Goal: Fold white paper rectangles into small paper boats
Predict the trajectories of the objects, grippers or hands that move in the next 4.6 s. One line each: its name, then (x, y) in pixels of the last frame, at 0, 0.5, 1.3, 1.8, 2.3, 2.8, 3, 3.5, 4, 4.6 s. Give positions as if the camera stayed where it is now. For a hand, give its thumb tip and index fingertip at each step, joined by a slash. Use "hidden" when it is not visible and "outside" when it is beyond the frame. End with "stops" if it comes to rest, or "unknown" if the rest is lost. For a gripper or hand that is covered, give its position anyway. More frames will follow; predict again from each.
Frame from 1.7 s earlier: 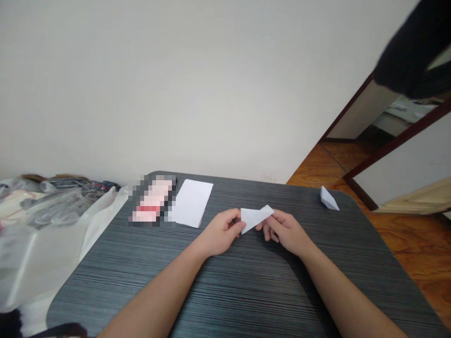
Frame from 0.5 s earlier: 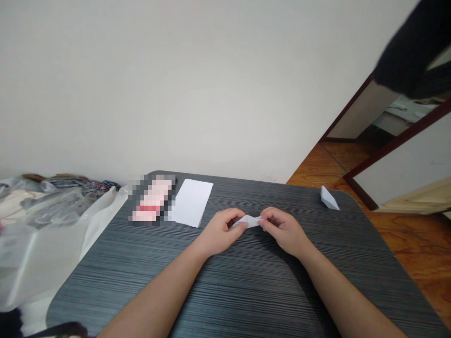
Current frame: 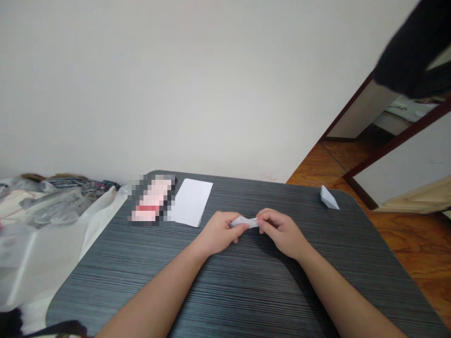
left hand: (248, 225)/(246, 234) (247, 222)/(248, 231) (248, 220)/(243, 236) (247, 221)/(244, 237) (250, 225)/(251, 228) (247, 220)/(249, 227) (248, 222)/(249, 232) (247, 220)/(250, 228) (248, 221)/(249, 224) (249, 223)/(250, 229)
right hand: (260, 221)/(261, 231) (263, 218)/(262, 218) (260, 223)/(251, 218) (259, 222)/(253, 224) (257, 223)/(252, 227) (260, 223)/(257, 226) (259, 223)/(257, 227) (255, 222)/(254, 223) (257, 222)/(256, 230) (256, 226)/(255, 233)

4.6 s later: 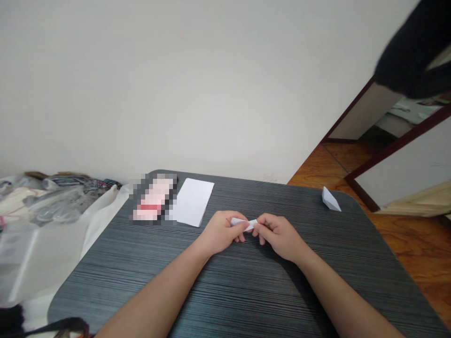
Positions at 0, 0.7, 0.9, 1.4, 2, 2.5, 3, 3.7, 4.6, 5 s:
left hand: (250, 223)/(251, 230) (251, 225)/(253, 231) (250, 224)/(252, 230) (249, 222)/(250, 228) (250, 223)/(252, 229) (250, 227)/(251, 231) (249, 226)/(251, 231) (251, 227)/(252, 232) (248, 217)/(250, 219) (247, 216)/(248, 221)

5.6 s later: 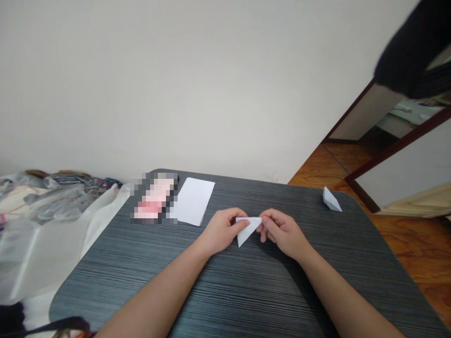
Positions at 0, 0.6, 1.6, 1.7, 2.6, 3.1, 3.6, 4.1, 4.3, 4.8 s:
partly folded white paper: (247, 228) (251, 229) (251, 224) (251, 225) (249, 217) (248, 221) (248, 222) (249, 220) (248, 221) (249, 225)
left hand: (248, 221)/(250, 224) (252, 224)/(256, 223) (250, 226)/(252, 211) (250, 225)/(252, 211) (247, 217)/(250, 215) (250, 224)/(249, 223) (250, 224)/(249, 223) (251, 224)/(250, 223) (250, 224)/(248, 227) (251, 229)/(250, 232)
right hand: (263, 218)/(260, 224) (256, 229)/(254, 233) (258, 225)/(251, 214) (259, 223)/(251, 213) (264, 224)/(250, 217) (262, 221)/(255, 221) (258, 220)/(258, 233) stops

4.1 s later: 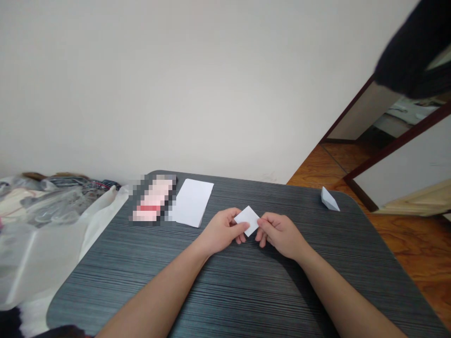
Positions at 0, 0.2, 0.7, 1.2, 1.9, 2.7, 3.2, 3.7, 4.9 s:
partly folded white paper: (248, 221) (247, 222) (248, 225) (251, 230) (252, 231) (248, 229) (250, 224) (251, 226) (249, 229)
left hand: (250, 225)/(249, 223) (249, 224)/(247, 227) (250, 229)/(249, 232) (252, 232)/(250, 236) (253, 233)/(251, 237) (249, 218)/(248, 232) (249, 218)/(248, 231) (249, 220)/(249, 232) (249, 222)/(253, 235)

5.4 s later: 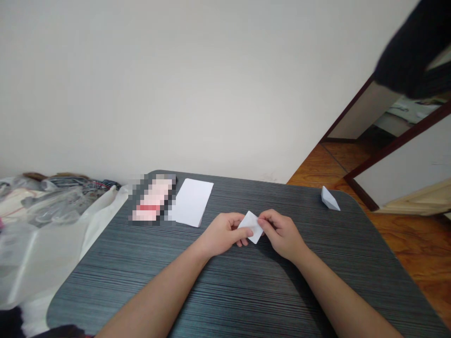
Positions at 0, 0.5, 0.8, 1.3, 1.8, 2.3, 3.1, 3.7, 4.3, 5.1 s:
left hand: (254, 229)/(255, 232) (250, 223)/(252, 235) (250, 222)/(251, 233) (250, 222)/(251, 233) (250, 222)/(249, 235) (251, 223)/(250, 237) (250, 223)/(250, 237) (252, 228)/(250, 241) (248, 219)/(246, 231) (244, 215)/(245, 226)
right hand: (260, 221)/(259, 225) (259, 222)/(257, 224) (259, 223)/(255, 223) (262, 217)/(258, 231) (256, 225)/(260, 238) (255, 226)/(259, 237) (255, 226)/(260, 236) (253, 228)/(258, 239) (258, 224)/(262, 235) (260, 220)/(264, 232)

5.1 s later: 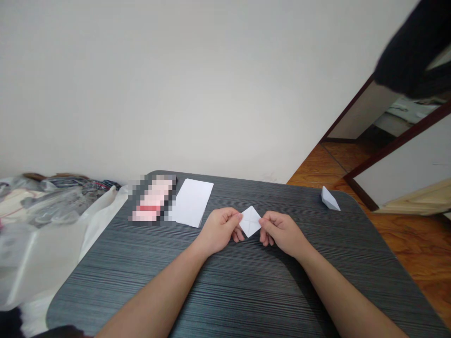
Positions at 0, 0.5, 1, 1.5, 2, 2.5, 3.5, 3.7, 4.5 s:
partly folded white paper: (250, 222) (249, 223) (251, 235) (253, 235) (248, 226) (246, 230) (245, 228) (245, 229) (246, 222)
left hand: (244, 214)/(244, 225) (245, 215)/(246, 225) (251, 226)/(253, 233) (250, 222)/(254, 232) (247, 221)/(248, 227) (248, 225)/(247, 234) (249, 221)/(249, 231) (249, 222)/(249, 230) (254, 230)/(256, 232)
right hand: (259, 220)/(264, 231) (260, 223)/(263, 235) (260, 227)/(256, 225) (257, 225)/(252, 225) (257, 223)/(259, 234) (255, 226)/(259, 240) (256, 236)/(246, 229) (256, 236)/(246, 231) (257, 225)/(255, 226)

